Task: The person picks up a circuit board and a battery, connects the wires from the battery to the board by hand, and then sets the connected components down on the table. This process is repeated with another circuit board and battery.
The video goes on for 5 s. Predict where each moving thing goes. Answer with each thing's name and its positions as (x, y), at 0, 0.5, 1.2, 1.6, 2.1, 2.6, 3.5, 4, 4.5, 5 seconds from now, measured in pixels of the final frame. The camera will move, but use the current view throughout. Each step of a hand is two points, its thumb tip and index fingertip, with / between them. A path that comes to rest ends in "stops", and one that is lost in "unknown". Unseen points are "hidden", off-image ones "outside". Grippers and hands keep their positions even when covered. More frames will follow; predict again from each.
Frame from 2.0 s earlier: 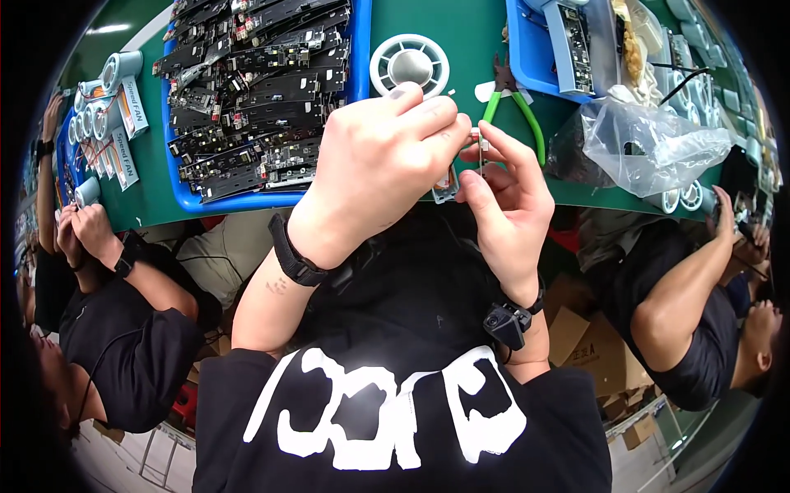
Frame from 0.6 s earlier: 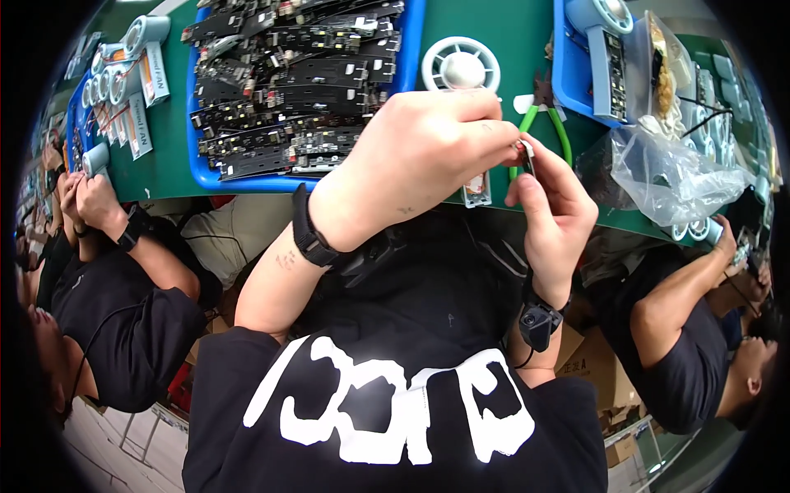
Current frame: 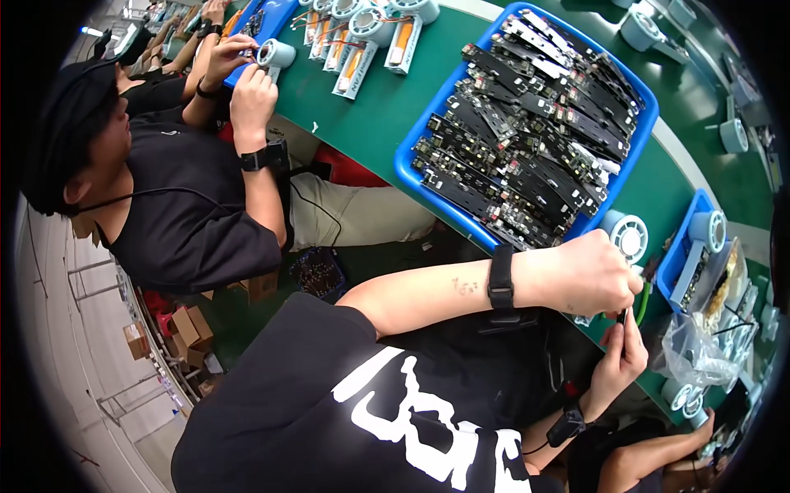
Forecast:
narrow black circuit board: (622, 318) (572, 316) (570, 296) (579, 301) (641, 280) (637, 285) (616, 294) stops
left hand: (610, 301)/(607, 294) (559, 308)/(563, 295) (573, 278)/(587, 280) (578, 288)/(597, 281) (613, 271)/(625, 256) (604, 264)/(611, 263) (608, 280)/(607, 270) (607, 280)/(605, 268) (605, 280)/(601, 268) (603, 274)/(603, 264)
right hand: (617, 324)/(627, 300) (574, 321)/(595, 292) (615, 267)/(623, 255) (612, 286)/(632, 274) (629, 284)/(652, 255) (625, 295)/(639, 270) (605, 304)/(626, 279) stops

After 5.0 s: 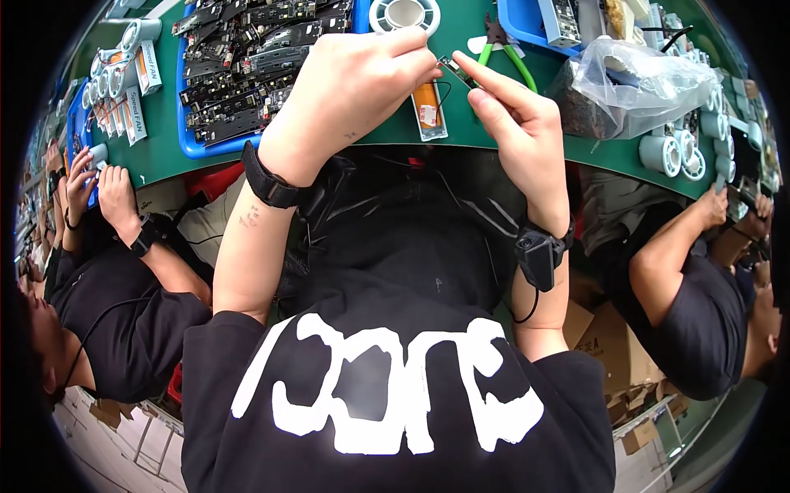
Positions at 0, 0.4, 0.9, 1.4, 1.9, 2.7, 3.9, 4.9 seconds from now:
left hand: (429, 73)/(419, 63) (431, 77)/(410, 66) (432, 82)/(408, 70) (420, 75)/(416, 57) (416, 79)/(426, 55) (421, 64)/(441, 32) (409, 68)/(413, 50) (426, 68)/(424, 61)
right hand: (471, 97)/(457, 56) (467, 97)/(455, 56) (466, 97)/(453, 60) (483, 86)/(472, 52) (472, 88)/(463, 54) (457, 95)/(452, 57) (458, 89)/(441, 56) (457, 95)/(456, 54)

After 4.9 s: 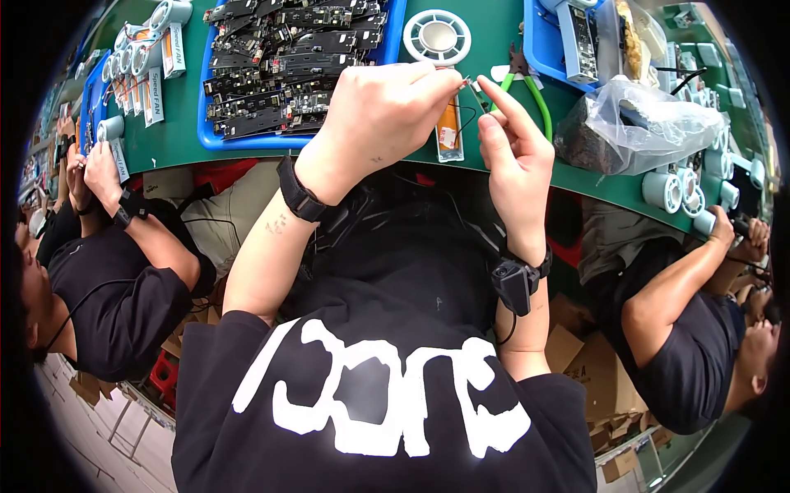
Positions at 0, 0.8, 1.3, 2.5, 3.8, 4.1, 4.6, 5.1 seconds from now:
light blue handheld fan housing with orange battery: (441, 62) (441, 62) (441, 62) (441, 62) (438, 64) (442, 63) (447, 69) (476, 67)
narrow black circuit board: (483, 100) (480, 102) (478, 100) (485, 87) (472, 90) (464, 88) (455, 101) (485, 101)
left hand: (451, 91)/(450, 85) (450, 89)/(451, 82) (451, 88)/(452, 79) (456, 96)/(435, 61) (430, 91)/(432, 72) (433, 93)/(436, 79) (424, 133)/(430, 102) (343, 180)/(347, 157)
right hand: (477, 120)/(480, 80) (477, 121)/(479, 85) (480, 117)/(476, 80) (494, 102)/(486, 75) (475, 106)/(475, 83) (467, 101)/(470, 79) (449, 107)/(466, 75) (469, 103)/(483, 77)

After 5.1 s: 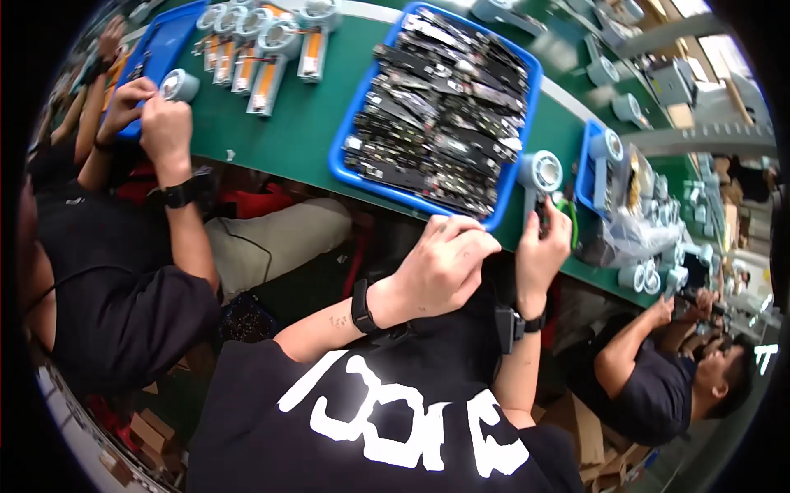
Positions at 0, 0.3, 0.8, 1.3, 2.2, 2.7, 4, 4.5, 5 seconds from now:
light blue handheld fan housing with orange battery: (538, 189) (551, 191) (558, 179) outside (517, 2) stops
narrow black circuit board: (543, 214) (549, 209) (560, 192) hidden hidden hidden hidden hidden hidden
light blue handheld fan housing with orange battery: (316, 35) (316, 35) (316, 35) (316, 35) (344, 30) (537, 250) (547, 208) (546, 205) (534, 204)
narrow black circuit board: hidden hidden hidden hidden hidden hidden hidden (420, 180) (442, 239)
left hand: (468, 253)/(490, 239) (340, 153)/(344, 142) (321, 137)/(326, 133) (322, 133)/(328, 145) (339, 116)/(343, 127) (332, 123)/(332, 137) (399, 191)/(401, 177) (416, 186)/(412, 177) (448, 244)/(449, 225)
right hand: (532, 214)/(545, 198) (536, 206)/(561, 194) (544, 188)/(572, 174) outside (366, 14)/(336, 4) (551, 242)/(545, 206) (545, 251)/(562, 237) (522, 227)/(556, 205) (511, 229)/(541, 204)

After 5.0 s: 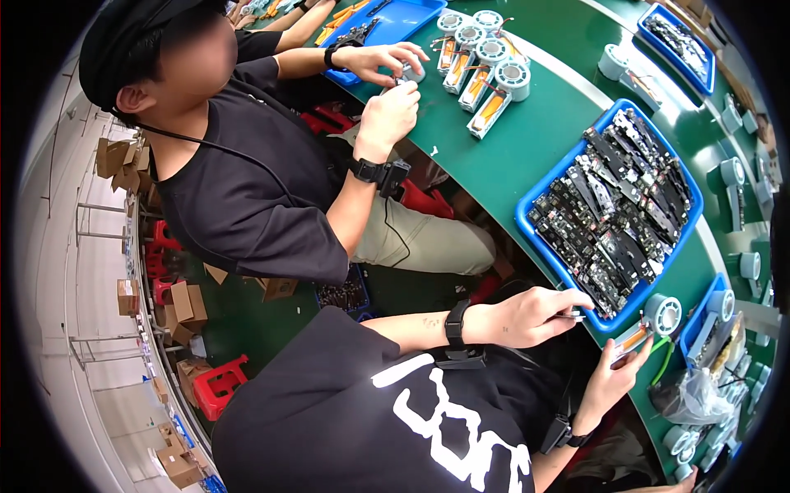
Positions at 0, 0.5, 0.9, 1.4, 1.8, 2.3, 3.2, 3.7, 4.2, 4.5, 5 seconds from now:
narrow black circuit board: (569, 317) (578, 344) (580, 350) (560, 348) (583, 318) (629, 319) (623, 327) (610, 302) (615, 309) (628, 316) (615, 315)
left hand: (570, 323)/(581, 308) (580, 353)/(584, 346) (581, 361)/(578, 355) (561, 355)/(563, 355) (594, 337)/(594, 325) (629, 327)/(632, 316) (626, 334)/(638, 324) (621, 314)/(621, 313) (622, 318)/(621, 310) (627, 324)/(639, 308) (617, 322)/(630, 308)
right hand: (619, 342)/(653, 333) (637, 334)/(649, 325) (636, 324)/(644, 317) (621, 319)/(629, 316) (629, 334)/(637, 331) (646, 338)/(649, 335) (639, 330)/(647, 324) (631, 319)/(637, 315) (626, 323)/(631, 320) (626, 328)/(630, 325) (627, 333)/(633, 332)

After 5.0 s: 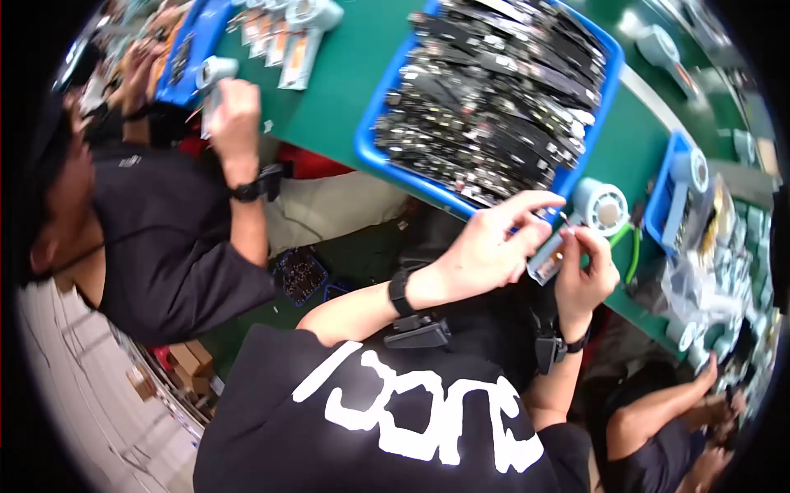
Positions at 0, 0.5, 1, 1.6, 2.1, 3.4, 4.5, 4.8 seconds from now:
narrow black circuit board: (537, 219) (538, 228) (536, 226) (532, 224) (534, 229) (582, 275) (583, 272) (587, 257)
right hand: (568, 233)/(574, 230) (551, 228)/(562, 231) (550, 225)/(561, 228) (548, 229)/(558, 227) (553, 227)/(562, 222) (587, 262)/(591, 236) (586, 261)/(592, 234) (578, 260)/(593, 234)

